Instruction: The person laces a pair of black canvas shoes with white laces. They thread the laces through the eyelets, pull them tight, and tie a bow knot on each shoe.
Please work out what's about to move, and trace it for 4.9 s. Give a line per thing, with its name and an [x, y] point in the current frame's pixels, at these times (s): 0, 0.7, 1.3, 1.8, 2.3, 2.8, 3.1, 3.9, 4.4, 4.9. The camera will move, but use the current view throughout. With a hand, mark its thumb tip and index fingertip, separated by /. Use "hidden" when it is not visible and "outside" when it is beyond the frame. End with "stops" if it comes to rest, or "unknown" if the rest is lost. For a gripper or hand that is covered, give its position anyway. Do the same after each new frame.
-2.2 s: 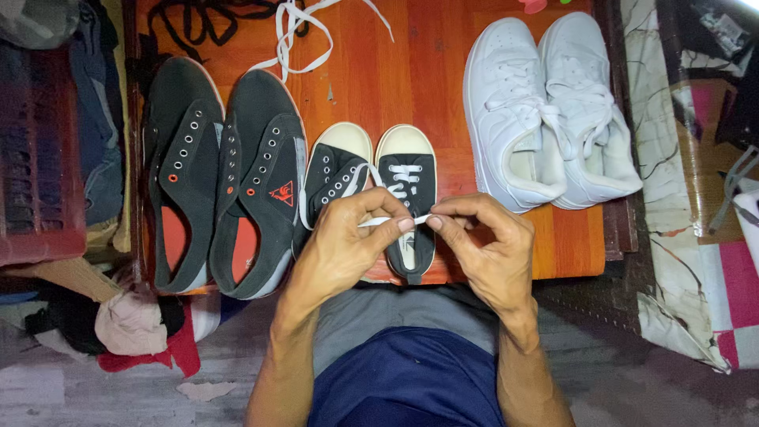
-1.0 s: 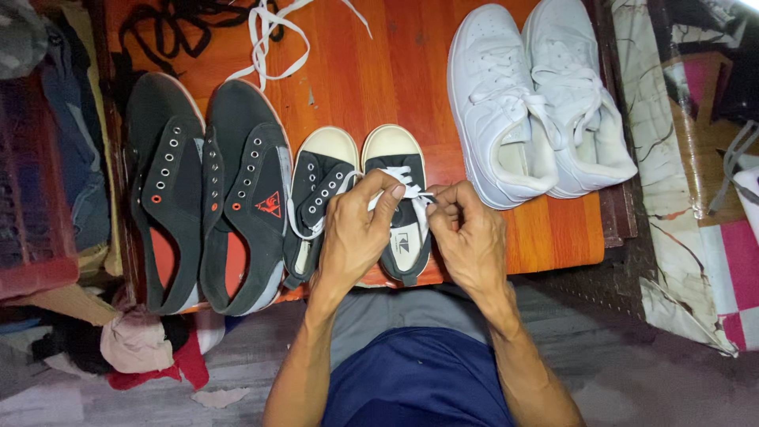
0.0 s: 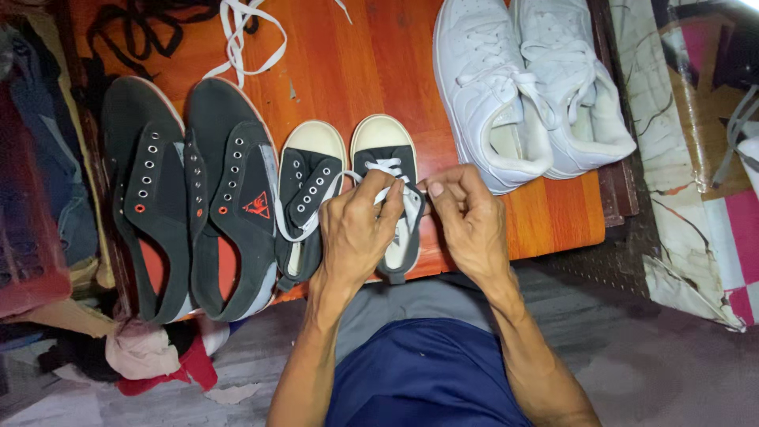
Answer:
white shoelace: [397, 187] [400, 192] [374, 206] [388, 195] [378, 193] [386, 188] [390, 187] [385, 187] [370, 187] [368, 185]
left hand: [399, 185]/[392, 184] [335, 188]/[344, 169] [334, 206]/[339, 170] [356, 211]/[346, 197] [345, 207]/[341, 207] [343, 208]/[332, 197] [420, 231]/[416, 227] [374, 209]/[366, 193] [360, 210]/[356, 191] [355, 206]/[361, 191]
right hand: [434, 185]/[432, 187] [585, 213]/[585, 208] [424, 209]/[426, 197] [530, 233]/[533, 219] [404, 196]/[415, 200] [476, 211]/[477, 207] [546, 178]/[553, 193] [441, 207]/[442, 190] [378, 212]/[380, 202] [381, 207]/[385, 198]

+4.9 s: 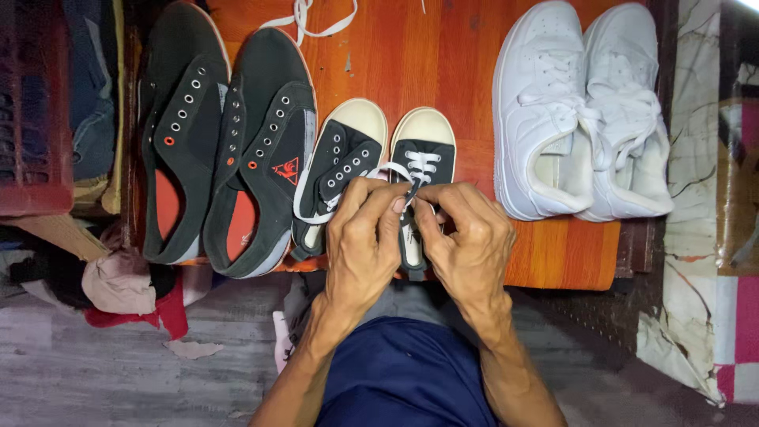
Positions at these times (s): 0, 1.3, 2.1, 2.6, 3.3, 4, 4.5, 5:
small black canvas shoe with cream toe cap: [420, 184] [424, 191] stops
white shoelace: [413, 178] [419, 185] [416, 178] [418, 175] [416, 180] [391, 186] [402, 161] [360, 176]
left hand: [398, 197]/[406, 183] [403, 197]/[400, 191] [405, 198]/[405, 181] [404, 188]/[404, 186] [391, 183]/[386, 187] [374, 199]/[382, 190] [385, 159]/[408, 159] [264, 153]/[271, 129]
right hand: [418, 203]/[425, 195] [439, 220]/[448, 204] [432, 199]/[438, 186] [427, 205]/[433, 191] [444, 177]/[451, 163] [401, 185]/[405, 182] [433, 185]/[431, 190] [417, 194]/[412, 175]

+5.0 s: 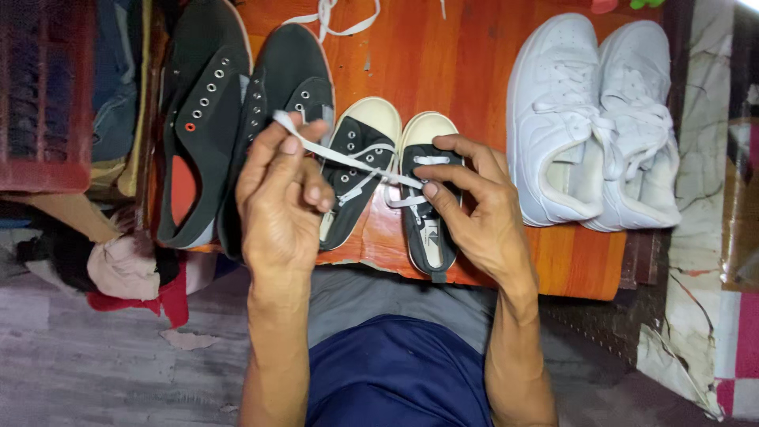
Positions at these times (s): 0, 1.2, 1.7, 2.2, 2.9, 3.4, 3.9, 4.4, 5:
white shoelace: [374, 170] [394, 174] [375, 176] [342, 183] [411, 202] [450, 191] [456, 192] [454, 188] [455, 179]
left hand: [285, 139]/[293, 117] [410, 188]/[418, 180] [297, 157]/[319, 168] [200, 163]/[228, 164] [409, 219]/[404, 184] [484, 220]/[482, 221] [472, 224]/[471, 226] [468, 192]/[469, 188] [470, 198]/[466, 190]
right hand: [426, 191]/[423, 172] [423, 184]/[422, 187] [423, 184]/[422, 187] [413, 188]/[418, 187] [431, 220]/[437, 211] [487, 244]/[492, 235] [482, 229]/[487, 219] [465, 210]/[479, 200] [475, 209]/[476, 206]

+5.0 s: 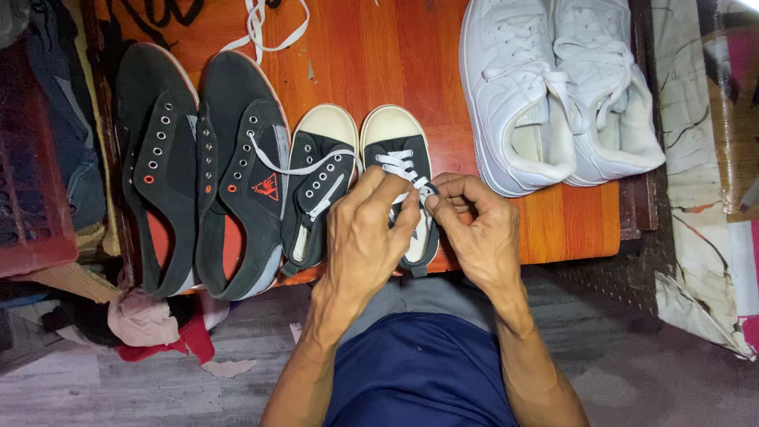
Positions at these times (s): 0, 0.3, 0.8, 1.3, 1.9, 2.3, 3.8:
white shoelace: [401, 176] [400, 173] [403, 186] [399, 193] [392, 197] [386, 202] [411, 209]
left hand: [414, 195]/[409, 188] [418, 198]/[413, 193] [403, 217]/[391, 183] [358, 210]/[359, 182] [349, 216]/[343, 211] [326, 199]/[317, 192] [388, 152]/[383, 167]
right hand: [433, 200]/[435, 196] [443, 190]/[436, 190] [473, 219]/[474, 199] [539, 227]/[538, 212] [449, 196]/[454, 201] [445, 208]/[445, 190] [536, 247]/[539, 219]

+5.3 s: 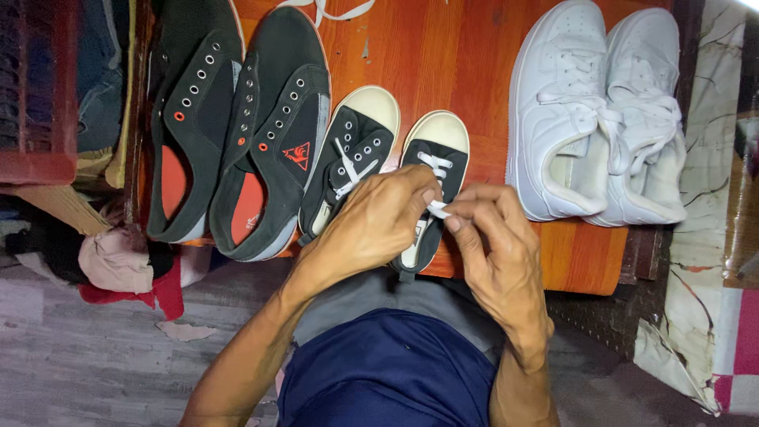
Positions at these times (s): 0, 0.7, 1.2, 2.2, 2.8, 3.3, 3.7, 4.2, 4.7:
white shoelace: [436, 204] [443, 186] [440, 197] [439, 201] [447, 211] [440, 209] stops
left hand: [429, 187]/[430, 193] [421, 208]/[443, 185] [427, 204]/[427, 205] [438, 204]/[437, 206] [439, 202]/[439, 205] [435, 203]/[440, 192] [421, 214]/[417, 205] [425, 206]/[429, 202] [432, 209]/[433, 206]
right hand: [452, 217]/[452, 209] [453, 178]/[451, 184] [478, 200]/[487, 189] [439, 235]/[458, 234] [544, 241]/[545, 244] [457, 226]/[462, 226] [452, 223]/[459, 216] [448, 222]/[455, 223] [457, 217]/[460, 194]

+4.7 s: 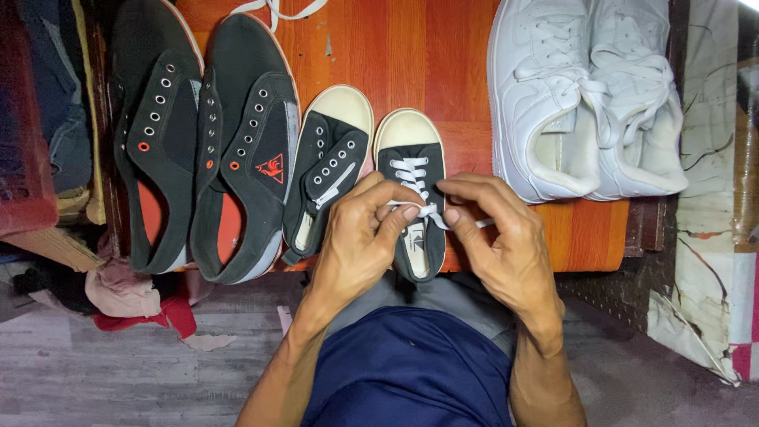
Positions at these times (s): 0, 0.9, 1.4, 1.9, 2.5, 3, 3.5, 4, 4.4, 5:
white shoelace: [422, 205] [423, 203] [422, 201] [426, 201] [421, 200] [417, 199] [420, 187] [421, 183] [410, 170] [428, 170]
left hand: [418, 208]/[419, 204] [416, 205]/[419, 201] [390, 197]/[385, 193] [438, 230]/[431, 205] [426, 199]/[422, 199] [426, 198]/[419, 204] [401, 215]/[388, 209] [396, 226]/[389, 239] [376, 158]/[401, 145] [415, 198]/[411, 175]
right hand: [445, 213]/[446, 189] [438, 213]/[454, 208] [462, 207]/[473, 210] [461, 219]/[457, 217] [441, 209]/[437, 193] [432, 209]/[432, 194] [425, 200]/[432, 193] [424, 199]/[432, 193] [422, 198]/[428, 201] [426, 189]/[430, 192]

